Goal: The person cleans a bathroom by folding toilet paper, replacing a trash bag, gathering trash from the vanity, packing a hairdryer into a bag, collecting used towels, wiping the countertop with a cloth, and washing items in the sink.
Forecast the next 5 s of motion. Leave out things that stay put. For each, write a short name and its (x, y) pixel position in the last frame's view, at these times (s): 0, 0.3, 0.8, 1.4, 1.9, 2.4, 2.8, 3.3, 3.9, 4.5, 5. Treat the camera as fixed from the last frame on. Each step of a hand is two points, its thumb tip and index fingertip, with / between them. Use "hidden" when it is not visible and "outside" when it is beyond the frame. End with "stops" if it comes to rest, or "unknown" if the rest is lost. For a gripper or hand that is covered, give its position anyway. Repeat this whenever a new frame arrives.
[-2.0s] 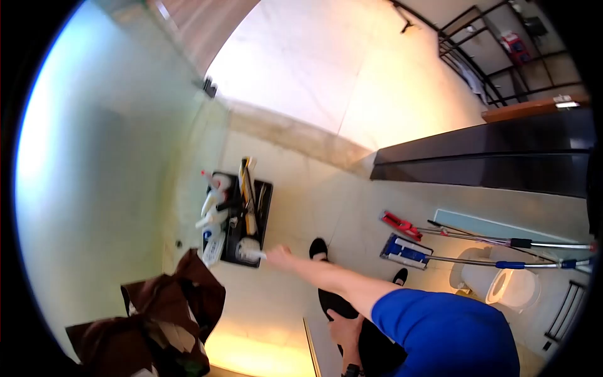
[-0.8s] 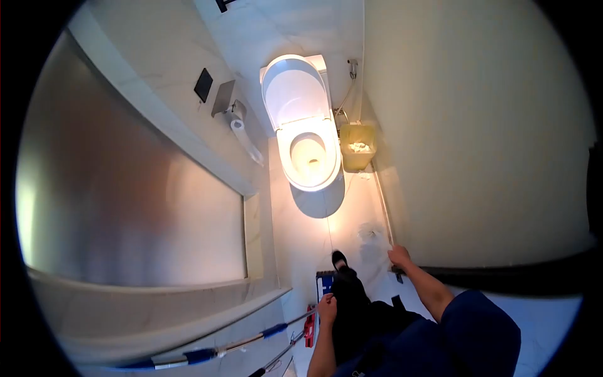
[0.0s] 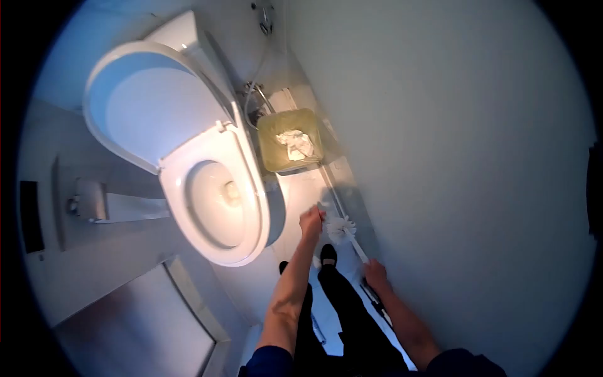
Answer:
white toilet brush: (347, 236) (346, 226) (346, 225) (363, 253) (324, 196) (292, 183) (284, 229) (281, 241) (197, 304) (180, 318) hidden
yellow-green trash bin: (290, 141) (289, 141) (288, 141) (314, 233) (285, 266) (290, 258) (286, 262) (278, 272) (259, 315) (252, 332) (256, 351)
toilet paper roll: (94, 202) (94, 202) (94, 202) (94, 202) (94, 202) (94, 202) (94, 202) (94, 202) (94, 202) (94, 202) (107, 216)
crumpled white tissue scrap: hidden (270, 183) (270, 183) (270, 183) (270, 183) (270, 183) (270, 234) hidden hidden hidden hidden
left hand: (315, 205)/(324, 215) (306, 155)/(314, 166) (311, 160)/(316, 163) (301, 268)/(302, 272) (257, 268)/(254, 273) (265, 246)/(264, 254) (251, 256)/(255, 256) (254, 279)/(253, 283) (279, 337)/(277, 336) (282, 343)/(286, 346) (97, 219)/(87, 214)
right hand: (364, 264)/(368, 264) (368, 264)/(371, 262) (367, 263)/(369, 263) (373, 274)/(374, 272) (342, 224)/(345, 221) (309, 202)/(313, 200) (308, 232)/(308, 231) (303, 243)/(302, 239) (227, 300)/(221, 291) (149, 232)/(152, 228) (100, 196)/(89, 179)

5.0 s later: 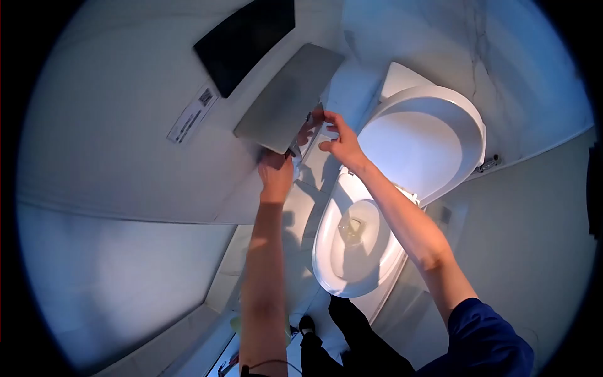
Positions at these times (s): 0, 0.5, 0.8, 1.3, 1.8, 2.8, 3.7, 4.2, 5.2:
toilet paper roll: (293, 160) (262, 255) (261, 365) outside hidden outside outside outside outside
left hand: (285, 151)/(281, 133) (249, 265)/(237, 257) (239, 367)/(236, 358) outside unknown
right hand: (322, 146)/(324, 114) (335, 199)/(333, 192) (286, 368)/(259, 358) unknown

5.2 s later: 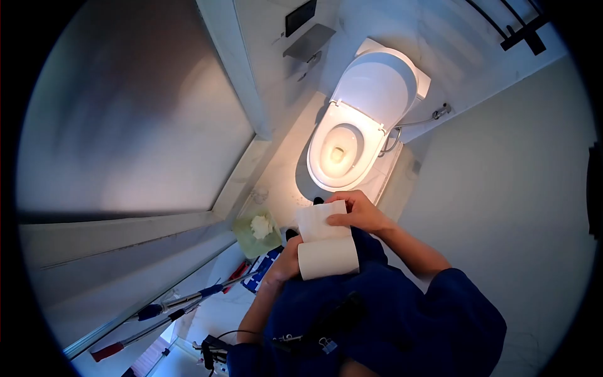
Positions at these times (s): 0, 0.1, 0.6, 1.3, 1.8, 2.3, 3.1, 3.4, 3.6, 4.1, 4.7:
toilet paper roll: (328, 256) (330, 258) (326, 264) (325, 256) (321, 202) (289, 110) (295, 84) (303, 81) (307, 83) (299, 84) (303, 73)
left hand: (320, 255)/(326, 239) (317, 256)/(328, 235) (321, 225)/(328, 229) (318, 235)/(324, 232) (283, 200)/(287, 183) (295, 118)/(275, 108) (302, 89)/(285, 79) (309, 85)/(299, 72) (315, 83)/(306, 71) (306, 88)/(288, 78) (300, 98)/(296, 83)
right hand: (330, 220)/(325, 211) (334, 217)/(327, 212) (338, 202)/(318, 190) (351, 247)/(321, 205) (338, 225)/(323, 215) (358, 168)/(357, 156) (322, 61)/(316, 65) (332, 64)/(328, 71) (331, 65)/(327, 71) (331, 65)/(324, 70) (424, 71)/(426, 69)

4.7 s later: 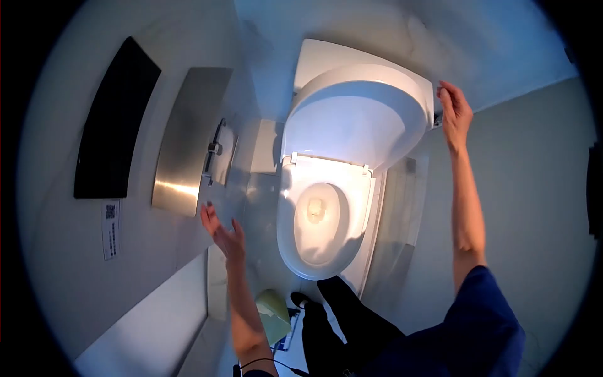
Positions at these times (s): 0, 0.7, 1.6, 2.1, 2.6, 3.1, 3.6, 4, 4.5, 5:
white toilet brush: (242, 283) (242, 283) (242, 283) (242, 283) (242, 283) (242, 283) (244, 275) (252, 286) (267, 311) (280, 317)
yellow-green trash bin: (273, 316) (273, 316) (273, 316) (273, 316) (273, 316) (273, 316) (274, 317) (282, 322) (301, 351) (325, 372)
left hand: (231, 218)/(212, 205) (323, 335)/(318, 332) (326, 332)/(323, 329) (327, 336)/(324, 333) (315, 345)/(312, 342) (299, 352)/(301, 350) (282, 336)/(287, 334) (293, 346)/(298, 345) (319, 373)/(321, 369) outside
right hand: (440, 94)/(440, 87) (409, 72)/(397, 67) (401, 65)/(396, 69) (402, 59)/(396, 66) (429, 76)/(420, 65) (266, 309)/(264, 308) (247, 297)/(240, 291) (243, 292)/(243, 290) (277, 322)/(274, 321) (275, 329)/(275, 327)

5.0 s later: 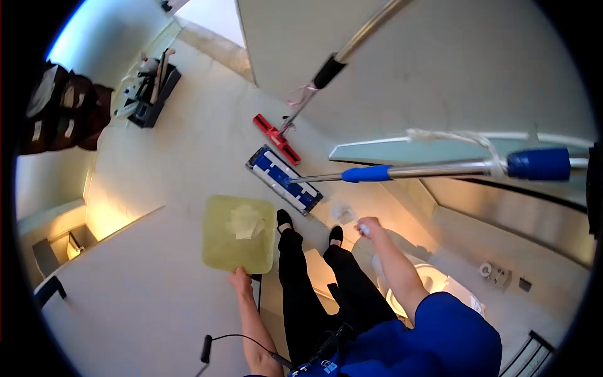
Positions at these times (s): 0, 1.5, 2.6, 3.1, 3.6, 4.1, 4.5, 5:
yellow-green trash bin: (239, 235) (162, 125) (135, 135) (90, 227) (84, 269) (62, 267) (67, 267) (69, 265)
left hand: (241, 267)/(243, 264) (143, 150)/(146, 156) (119, 162)/(122, 165) (92, 236)/(97, 239) (83, 274)/(84, 274) (65, 279)/(64, 276) (65, 277)/(65, 274) (61, 269)/(60, 266)
right hand: (358, 218)/(357, 218) (163, 113)/(167, 111) (188, 98)/(190, 98) (89, 155)/(95, 153) (52, 199)/(53, 199) unknown

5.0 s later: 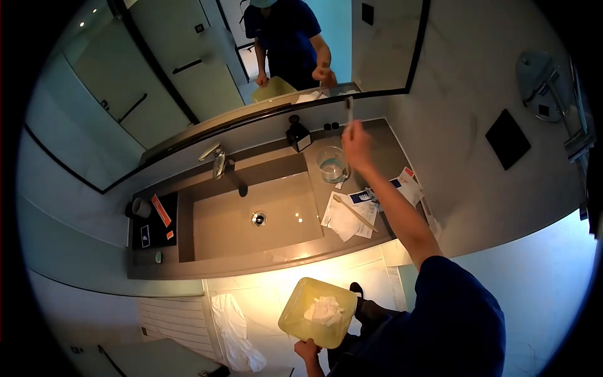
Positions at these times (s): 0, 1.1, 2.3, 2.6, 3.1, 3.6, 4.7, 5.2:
yellow-green trash bin: (318, 313) (312, 311) (219, 330) (203, 319) (194, 310) (199, 308) (208, 322) (263, 312)
beige toothbrush: (350, 115) (364, 206) (281, 193) stops
beige toothbrush: (354, 213) (356, 206) (290, 205) stops
small green lid: (158, 256) (158, 256) (158, 256) (156, 257) (191, 327) hidden hidden (248, 308)
long orange packet: (161, 210) (161, 210) (161, 210) (161, 210) (161, 210) (161, 210) (200, 316) (263, 318)
left hand: (310, 340)/(314, 341) (303, 338)/(305, 340) (223, 356)/(229, 357) (202, 344)/(207, 346) (192, 334)/(196, 335) (205, 331)/(208, 334) (209, 340)/(212, 343) (248, 332)/(253, 336)
right hand: (345, 132)/(347, 132) (366, 224)/(371, 216) (178, 265)/(170, 262) (161, 259)/(155, 259) (157, 246)/(158, 239) (165, 244)/(169, 239) (210, 319)/(207, 315) (267, 304)/(269, 303)

